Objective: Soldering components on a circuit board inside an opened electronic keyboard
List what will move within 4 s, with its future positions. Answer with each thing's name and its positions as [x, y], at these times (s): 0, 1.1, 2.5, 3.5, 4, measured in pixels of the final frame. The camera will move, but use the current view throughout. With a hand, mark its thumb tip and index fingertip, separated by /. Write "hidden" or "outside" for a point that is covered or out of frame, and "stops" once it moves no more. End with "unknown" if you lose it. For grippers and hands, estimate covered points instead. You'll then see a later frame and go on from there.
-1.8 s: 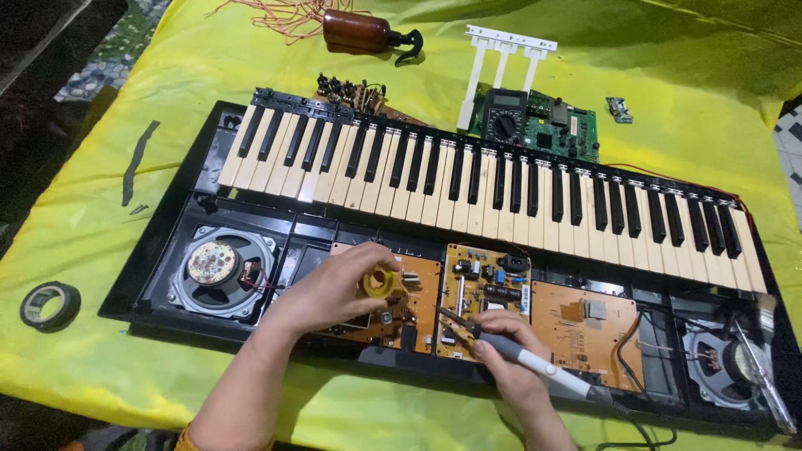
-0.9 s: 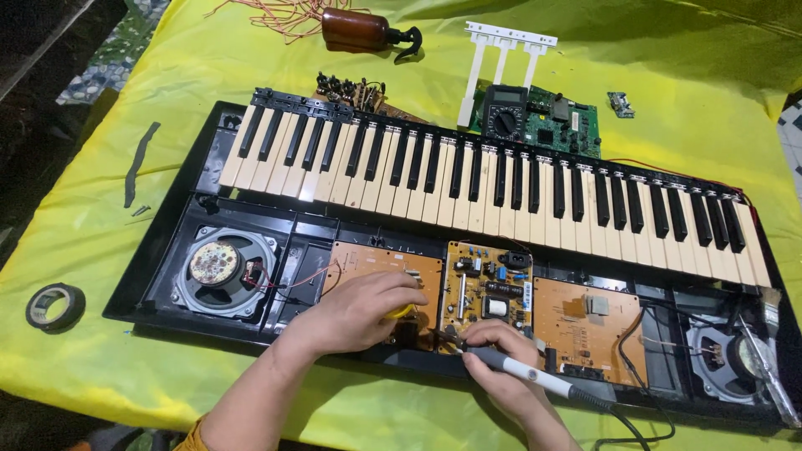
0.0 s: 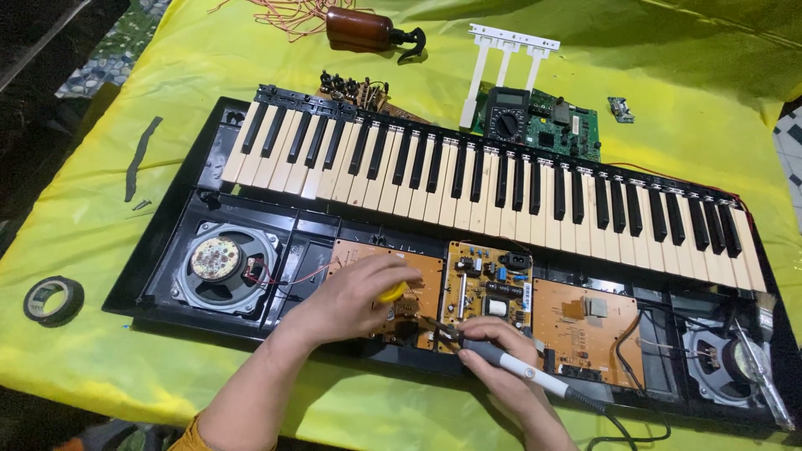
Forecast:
white and grey soldering iron: [510, 363] [498, 358] [528, 369] [545, 372] [549, 374]
yellow spool of solder wire: [392, 292] [389, 290] [464, 347] [461, 351] [449, 349]
left hand: [382, 307]/[418, 273] [380, 299]/[413, 270] [460, 353]/[463, 329] [460, 353]/[470, 336] [450, 344]/[462, 330]
right hand: [459, 350]/[465, 335] [456, 351]/[457, 329] [470, 357]/[474, 342] [496, 344]/[496, 342] [509, 343]/[504, 339]

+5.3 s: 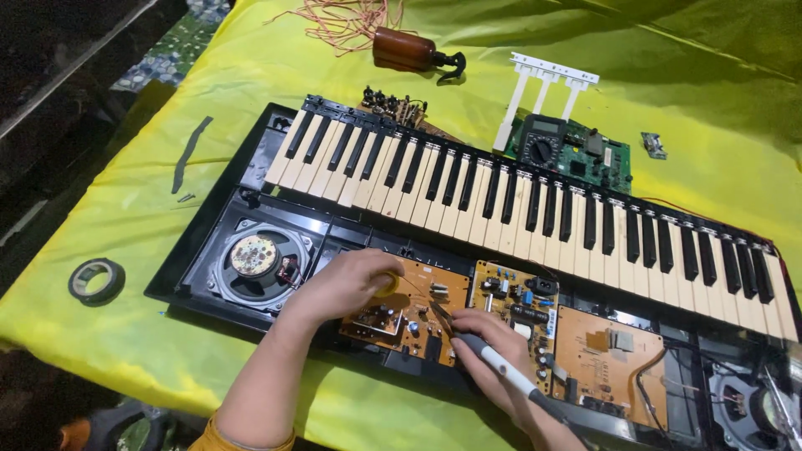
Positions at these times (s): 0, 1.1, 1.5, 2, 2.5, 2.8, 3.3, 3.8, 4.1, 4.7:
white and grey soldering iron: [491, 358] [484, 348] [483, 350] [486, 346] [497, 337] [496, 335] [495, 329] [493, 333] [516, 333] [460, 374]
right hand: [454, 343]/[453, 325] [445, 336]/[443, 319] [445, 335]/[443, 323] [445, 339]/[445, 319] [454, 332]/[458, 311] [453, 332]/[456, 309] [455, 331]/[452, 312] [455, 332]/[452, 305] [479, 325]/[478, 319] [427, 360]/[430, 344]

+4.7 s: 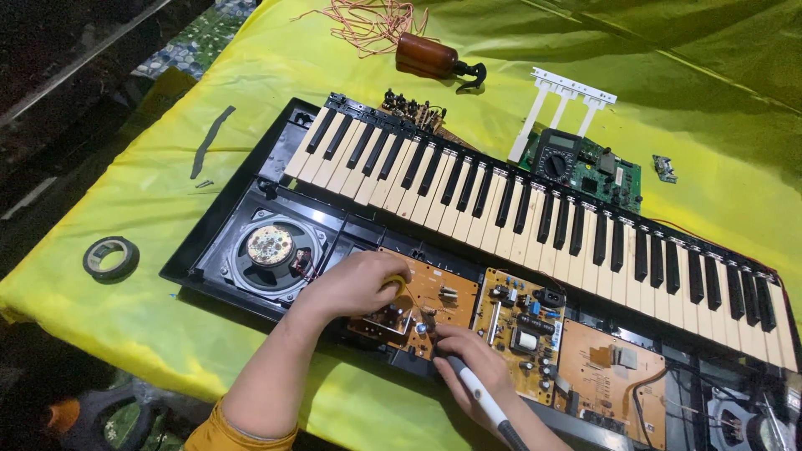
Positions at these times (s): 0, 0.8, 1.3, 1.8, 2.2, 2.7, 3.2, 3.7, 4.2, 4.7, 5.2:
white and grey soldering iron: [467, 377] [490, 356] [484, 362] [488, 363] [478, 369] [493, 358] [482, 375] [495, 361] [518, 339] [488, 275] [471, 294]
yellow spool of solder wire: [395, 284] [394, 288] [393, 282] [396, 287] [397, 289] [398, 292] [399, 290] [399, 295] [388, 278] [370, 259] [376, 263]
left hand: [393, 285]/[407, 278] [391, 287]/[406, 286] [392, 280]/[408, 278] [394, 287]/[410, 284] [398, 288]/[411, 286] [395, 293]/[411, 291] [398, 290]/[412, 286] [397, 295]/[412, 294] [388, 279]/[405, 275] [374, 261]/[384, 255] [374, 264]/[390, 257]
right hand: [435, 361]/[438, 345] [453, 345]/[454, 335] [448, 350]/[449, 335] [451, 349]/[453, 337] [444, 354]/[447, 341] [453, 345]/[454, 334] [445, 356]/[449, 344] [455, 347]/[456, 334] [462, 345]/[472, 322] [434, 283]/[441, 270] [426, 295]/[431, 287]

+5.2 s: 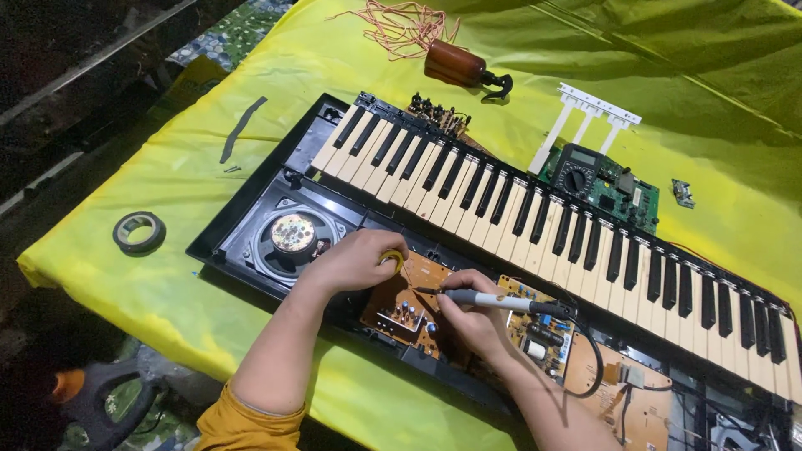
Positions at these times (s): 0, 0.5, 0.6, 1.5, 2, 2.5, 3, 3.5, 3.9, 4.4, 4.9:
right hand: [438, 296]/[444, 289] [434, 294]/[442, 286] [434, 294]/[443, 285] [434, 291]/[444, 280] [437, 286]/[445, 275] [437, 285]/[444, 273] [434, 289]/[442, 276] [437, 284]/[444, 271] [435, 286]/[440, 275] stops

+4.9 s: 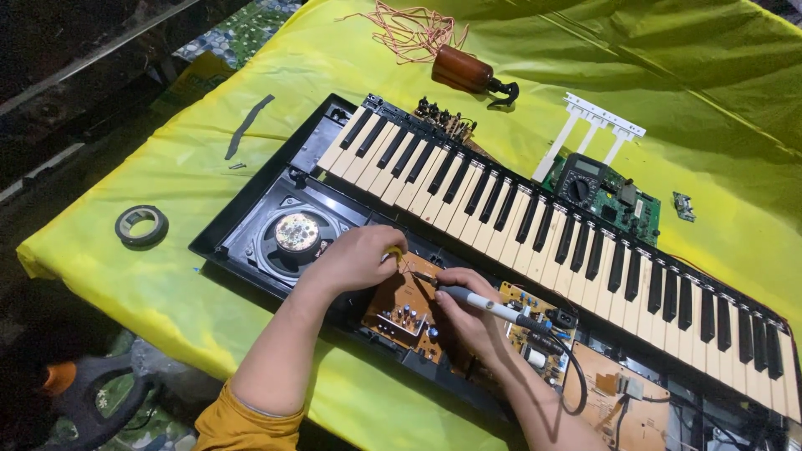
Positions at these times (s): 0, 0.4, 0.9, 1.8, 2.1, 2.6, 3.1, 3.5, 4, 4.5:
yellow spool of solder wire: [393, 256] [392, 258] [393, 263] [395, 263] [392, 263] [399, 266] [390, 264] [394, 266] [392, 263] [351, 297]
left hand: [393, 261]/[404, 253] [391, 262]/[402, 256] [392, 269]/[410, 254] [394, 269]/[409, 259] [392, 269]/[408, 259] [398, 274]/[415, 261] [391, 271]/[408, 256] [396, 273]/[413, 263] [395, 273]/[407, 263] [362, 299]/[371, 290]
right hand: [437, 292]/[439, 279] [439, 294]/[442, 284] [438, 297]/[440, 288] [440, 298]/[441, 293] [436, 300]/[439, 293] [440, 301]/[443, 296] [436, 301]/[438, 294] [439, 301]/[441, 293] [437, 303]/[442, 297] [425, 311]/[428, 296]

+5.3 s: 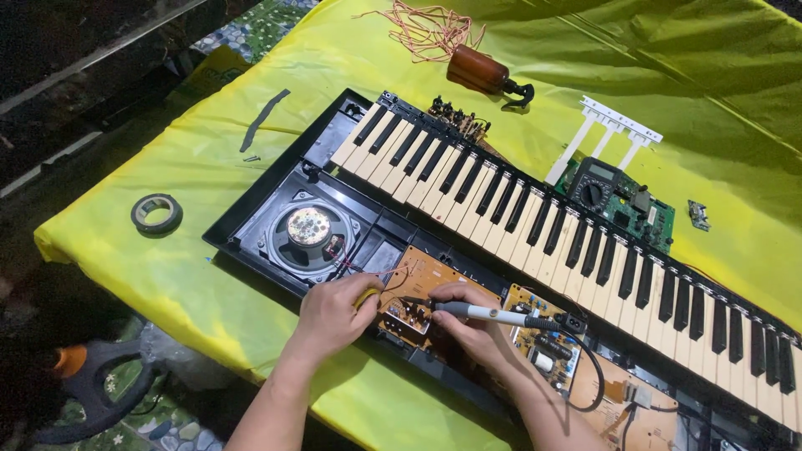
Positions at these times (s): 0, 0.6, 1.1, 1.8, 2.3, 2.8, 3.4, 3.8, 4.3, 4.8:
white and grey soldering iron: [476, 312] [485, 309] [497, 301] [493, 280] [482, 293] [491, 287] [471, 328] [461, 329] [471, 313] [470, 314]
right hand: [430, 312]/[435, 300] [437, 307]/[442, 297] [452, 300]/[455, 286] [455, 283]/[460, 266] [440, 299]/[443, 282] [452, 292]/[457, 273] [436, 328]/[438, 305] [427, 330]/[430, 310] [434, 317]/[434, 299] [434, 319]/[433, 300]

